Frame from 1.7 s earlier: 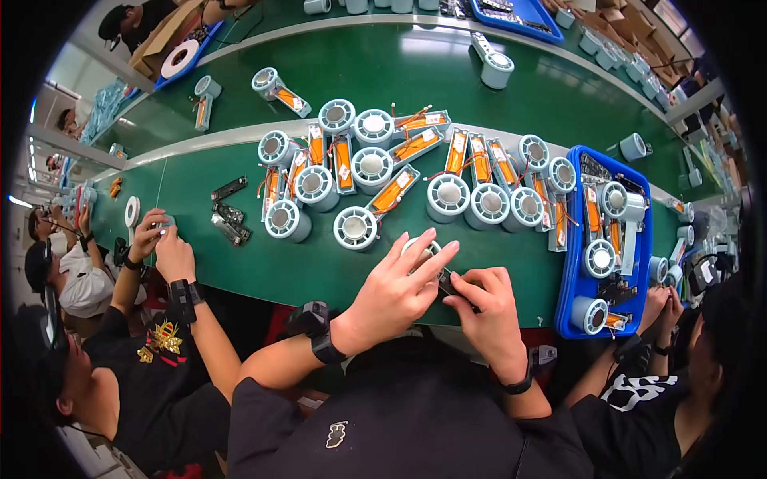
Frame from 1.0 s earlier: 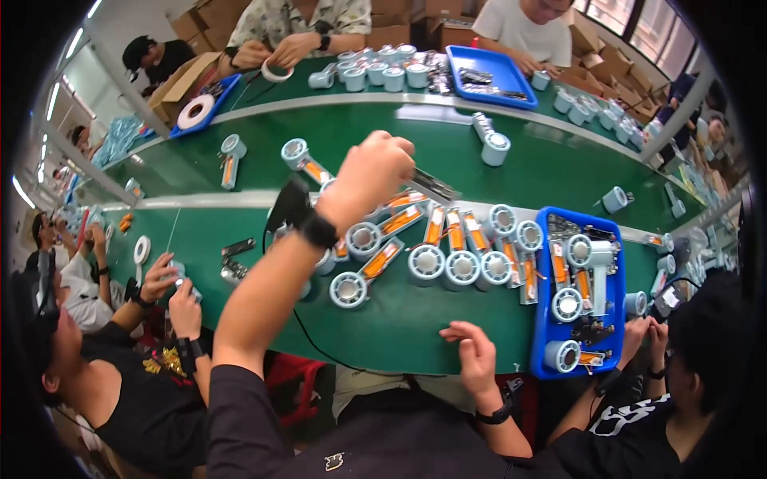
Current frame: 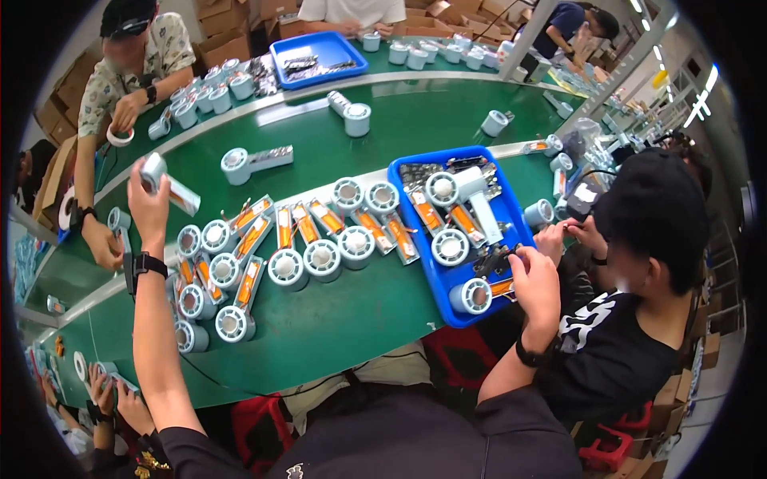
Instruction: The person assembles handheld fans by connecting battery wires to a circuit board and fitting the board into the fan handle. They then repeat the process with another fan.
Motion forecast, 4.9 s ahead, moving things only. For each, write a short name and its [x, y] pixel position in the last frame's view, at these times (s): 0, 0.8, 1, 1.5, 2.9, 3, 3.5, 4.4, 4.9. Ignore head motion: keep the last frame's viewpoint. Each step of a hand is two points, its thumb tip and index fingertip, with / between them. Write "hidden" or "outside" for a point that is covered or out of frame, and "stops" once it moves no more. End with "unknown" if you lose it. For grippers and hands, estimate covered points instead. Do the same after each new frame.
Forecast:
light blue handheld fan with orange battery: [165, 182] [292, 319] [275, 312] stops
narrow black circuit board: hidden [485, 288] [320, 372] [289, 370] [289, 344] [290, 345] [288, 347] [275, 341] [279, 349]
left hand: [160, 178]/[142, 162] [305, 327]/[281, 296] [292, 369]/[272, 343] [303, 367]/[289, 356] [296, 351]/[292, 331] [296, 352]/[293, 332] [292, 348]/[292, 331] [280, 345]/[281, 333] [295, 357]/[280, 337]
right hand: [509, 265]/[518, 255] [495, 264]/[511, 259] [348, 364]/[355, 353] [316, 352]/[301, 345] [299, 338]/[295, 333] [299, 337]/[295, 332] [302, 342]/[294, 334] [304, 342]/[292, 333] [300, 336]/[287, 331]

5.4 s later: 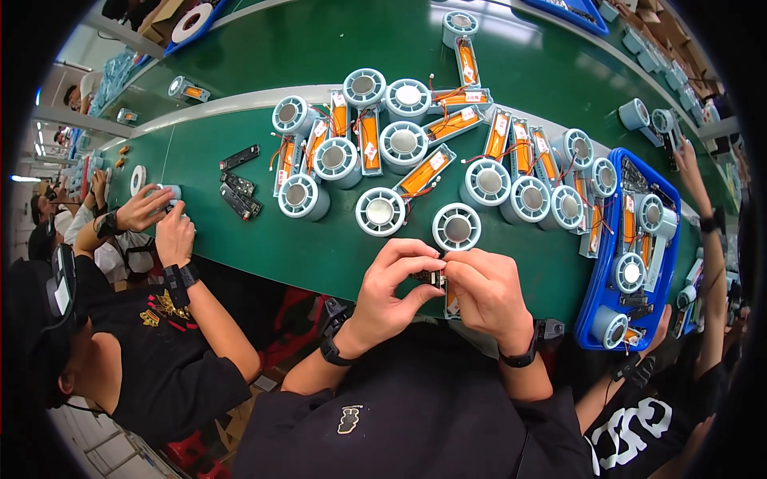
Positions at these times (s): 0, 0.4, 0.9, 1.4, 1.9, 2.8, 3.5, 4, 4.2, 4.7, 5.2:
left hand: [440, 294]/[442, 268] [446, 294]/[447, 274] [439, 290]/[440, 270] [442, 291]/[448, 273] [441, 291]/[448, 273] [429, 282]/[430, 263] [430, 287]/[440, 265] [439, 281]/[443, 254] [442, 286]/[444, 258] [443, 290]/[445, 265] [449, 288]/[448, 264]
right hand: [450, 277]/[447, 271] [455, 278]/[453, 277] [457, 277]/[453, 274] [455, 282]/[451, 277] [461, 284]/[450, 277] [476, 274]/[471, 262] [460, 266]/[462, 258] [455, 266]/[455, 261] [454, 267]/[455, 261] [454, 275]/[458, 269] [454, 273]/[459, 267]

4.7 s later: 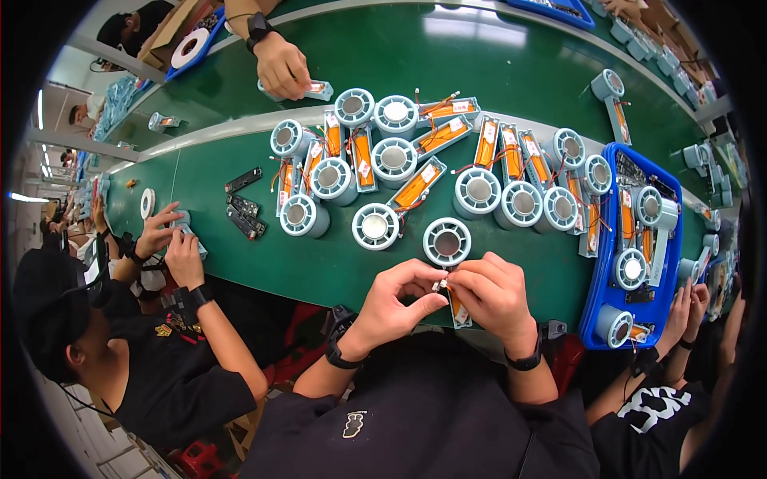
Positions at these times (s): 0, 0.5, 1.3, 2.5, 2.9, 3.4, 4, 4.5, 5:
light blue handheld fan with orange battery: [447, 251] [447, 251] [447, 251] [447, 251] [447, 251] [447, 251] [447, 251] [460, 265] [459, 263]
narrow black circuit board: [436, 286] [438, 285] [433, 281] [435, 287] [435, 291] [438, 293] [483, 301] [489, 282] [481, 274]
left hand: [443, 300]/[444, 275] [448, 297]/[446, 274] [440, 296]/[437, 272] [444, 298]/[447, 278] [442, 299]/[449, 279] [439, 295]/[447, 280] [461, 314]/[463, 293] [463, 282]/[468, 277] [461, 277]/[460, 270]
right hand: [453, 284]/[455, 278] [453, 283]/[457, 276] [444, 284]/[450, 281] [452, 286]/[458, 281] [451, 285]/[461, 283] [455, 288]/[465, 287] [462, 310]/[477, 306] [496, 289]/[499, 274] [481, 285]/[488, 282]

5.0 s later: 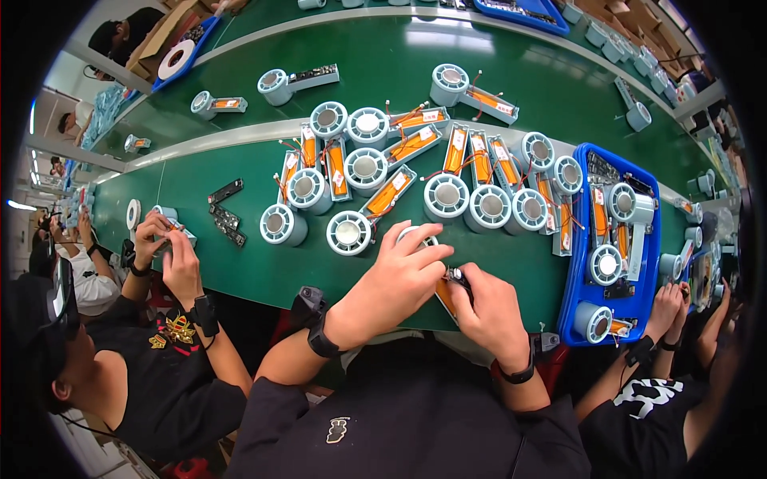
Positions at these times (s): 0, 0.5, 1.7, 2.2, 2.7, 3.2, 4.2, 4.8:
light blue handheld fan with orange battery: [431, 266] [432, 260] [445, 264] [449, 275] [453, 259] [363, 49] [437, 44] [437, 44]
narrow black circuit board: [455, 277] [454, 275] [463, 276] [470, 283] [482, 278] [381, 43] [530, 57] [530, 57]
light blue handheld fan with orange battery: [215, 105] [215, 105] [215, 105] [215, 105] [215, 105] [215, 105] [436, 228] [457, 274]
left hand: [435, 280]/[434, 273] [417, 284]/[425, 270] [417, 276]/[428, 271] [426, 284]/[434, 282] [432, 271]/[439, 269] [350, 54]/[355, 53] [405, 209]/[434, 205] [428, 289]/[462, 279]
right hand: [456, 288]/[463, 284] [451, 290]/[457, 265] [469, 288]/[460, 266] [481, 290]/[476, 270] [479, 290]/[487, 255] [477, 282]/[475, 263] [471, 312]/[466, 300] [664, 204]/[664, 189]

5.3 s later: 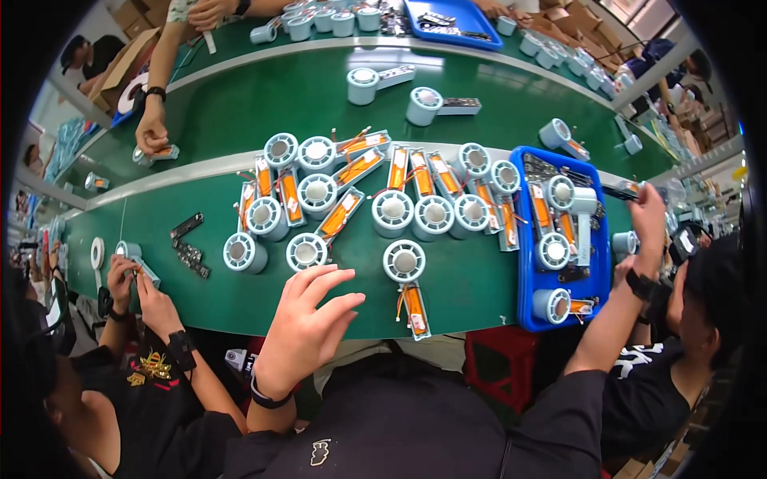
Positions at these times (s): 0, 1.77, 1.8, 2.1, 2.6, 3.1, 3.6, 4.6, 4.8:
narrow black circuit board: [621, 193] [397, 313] [396, 312] [390, 312] [394, 300] [391, 308] [410, 313] [370, 296] [365, 293]
left hand: [345, 319]/[359, 299] [392, 323]/[404, 302] [392, 323]/[405, 303] [389, 317]/[402, 296] [390, 312]/[394, 284] [395, 315]/[397, 292] [406, 314]/[412, 298] [384, 300]/[374, 271] [379, 297]/[369, 267]
right hand: [628, 200]/[638, 198] [406, 308]/[413, 303] [406, 308]/[414, 303] [402, 299]/[413, 291] [416, 290]/[413, 282] [408, 303]/[399, 294] [418, 308]/[409, 300] [416, 308]/[414, 282] [425, 312]/[417, 287]

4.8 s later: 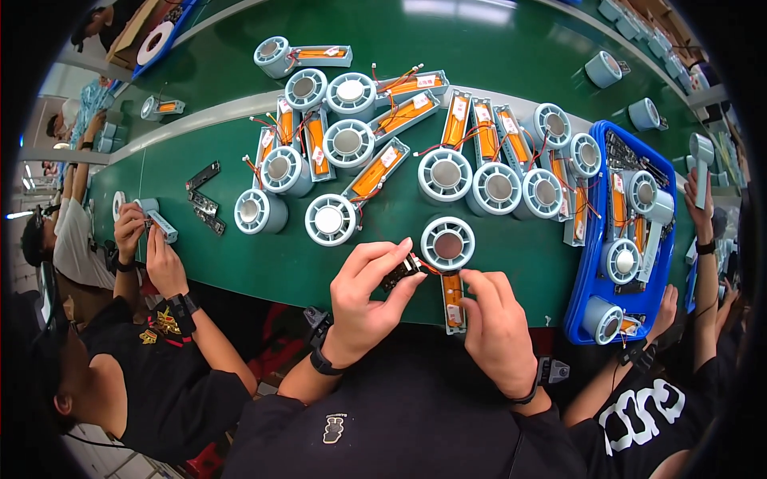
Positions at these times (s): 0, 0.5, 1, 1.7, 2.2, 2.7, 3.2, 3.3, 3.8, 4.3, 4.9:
narrow black circuit board: [400, 272] [423, 289] [436, 304] [418, 251] [415, 250] [414, 248] [450, 296] [465, 293] [481, 293] [491, 266] [492, 274]
left hand: [417, 277]/[410, 242] [419, 292]/[430, 267] [431, 309]/[444, 288] [428, 301]/[439, 286] [428, 297]/[439, 286] [434, 298]/[442, 282] [459, 306]/[459, 261] [465, 319]/[467, 274] [463, 283]/[471, 278] [467, 273]/[467, 268] [449, 275]/[453, 258]
right hand: [467, 302]/[464, 274] [472, 290]/[460, 278] [457, 286]/[454, 282] [450, 293]/[446, 290] [451, 297]/[440, 271] [454, 301]/[444, 273] [463, 326]/[465, 314] [457, 326]/[462, 316] [493, 306]/[495, 295] [484, 275]/[484, 257] [486, 282]/[491, 254]

